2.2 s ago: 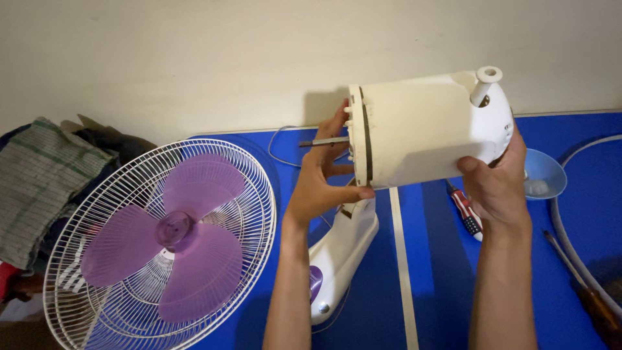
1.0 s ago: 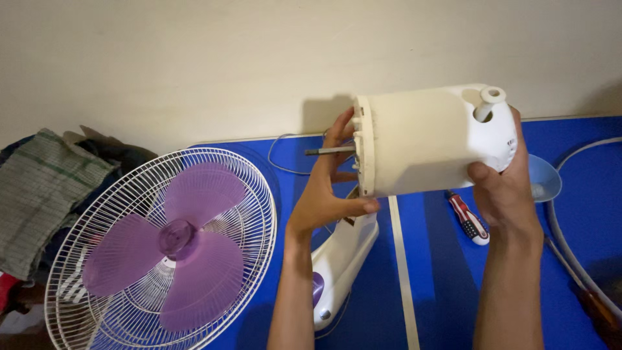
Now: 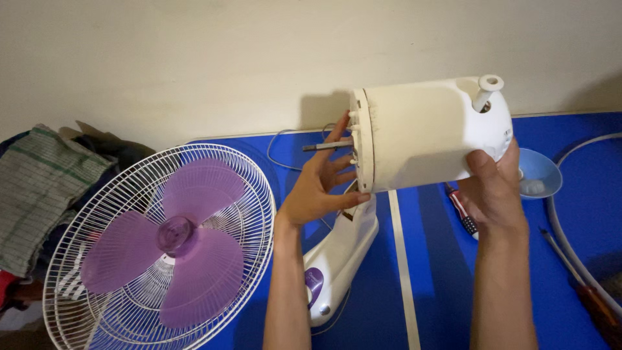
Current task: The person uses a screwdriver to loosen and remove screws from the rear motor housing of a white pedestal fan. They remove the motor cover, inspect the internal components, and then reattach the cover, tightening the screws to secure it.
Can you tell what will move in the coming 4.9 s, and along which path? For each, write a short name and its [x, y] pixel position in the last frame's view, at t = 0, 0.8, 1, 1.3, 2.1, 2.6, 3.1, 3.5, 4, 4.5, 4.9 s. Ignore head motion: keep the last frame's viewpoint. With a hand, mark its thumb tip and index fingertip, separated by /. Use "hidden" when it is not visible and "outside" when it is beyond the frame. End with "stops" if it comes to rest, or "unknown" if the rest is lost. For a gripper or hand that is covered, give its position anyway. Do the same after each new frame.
white fan body with motor housing: [410, 145] [404, 145] [405, 149] [405, 148] [406, 145] [407, 146] [405, 147] [400, 139] [382, 129] stops
left hand: [367, 200]/[347, 116] [373, 190]/[344, 116] [357, 184]/[346, 121] [359, 195]/[345, 124] [366, 205]/[349, 126] [365, 203]/[345, 125] [363, 204]/[355, 137] [374, 200]/[333, 113] [393, 193]/[329, 121] [335, 151]/[333, 135] [346, 160]/[335, 127]
right hand: [475, 154]/[474, 102] [465, 157]/[472, 105] [457, 155]/[476, 105] [430, 181]/[464, 104] [436, 172]/[467, 109] [436, 174]/[466, 105] [442, 171]/[464, 109] [445, 149]/[459, 109] [397, 187]/[456, 84] [436, 151]/[428, 98] [457, 132]/[426, 97]

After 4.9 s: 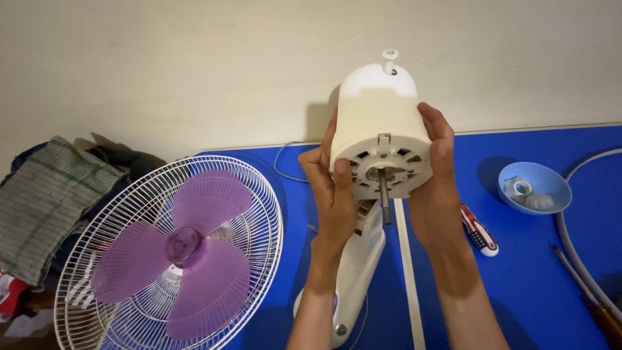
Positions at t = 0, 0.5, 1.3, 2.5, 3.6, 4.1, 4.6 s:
left hand: [343, 167]/[333, 135] [377, 168]/[355, 126] [365, 163]/[351, 119] [363, 164]/[346, 117] [362, 165]/[333, 111] [318, 180]/[352, 163] [395, 213]/[365, 159]
right hand: [448, 139]/[420, 107] [453, 141]/[427, 102] [436, 145]/[424, 104] [454, 153]/[426, 106] [458, 153]/[422, 111] [449, 155]/[422, 118] [399, 183]/[422, 116]

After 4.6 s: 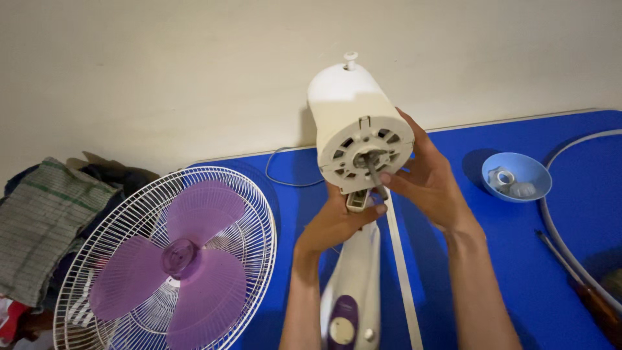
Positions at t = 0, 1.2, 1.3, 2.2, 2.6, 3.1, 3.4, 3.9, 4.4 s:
white fan body with motor housing: [358, 131] [363, 138] [362, 135] [370, 131] [376, 131] [372, 135] [370, 135] [375, 140] [360, 148]
left hand: [379, 209]/[349, 159] [367, 183]/[309, 117] [354, 179]/[314, 120] [323, 158]/[327, 127] [323, 155]/[330, 129] [323, 153]/[333, 131] [327, 153]/[334, 130] [342, 162]/[339, 142] [376, 184]/[322, 158]
right hand: [379, 179]/[396, 114] [399, 173]/[404, 142] [398, 178]/[409, 146] [369, 188]/[406, 145] [356, 197]/[437, 88] [357, 175]/[414, 107] [358, 186]/[416, 104] [382, 195]/[443, 102] [415, 145]/[379, 135]

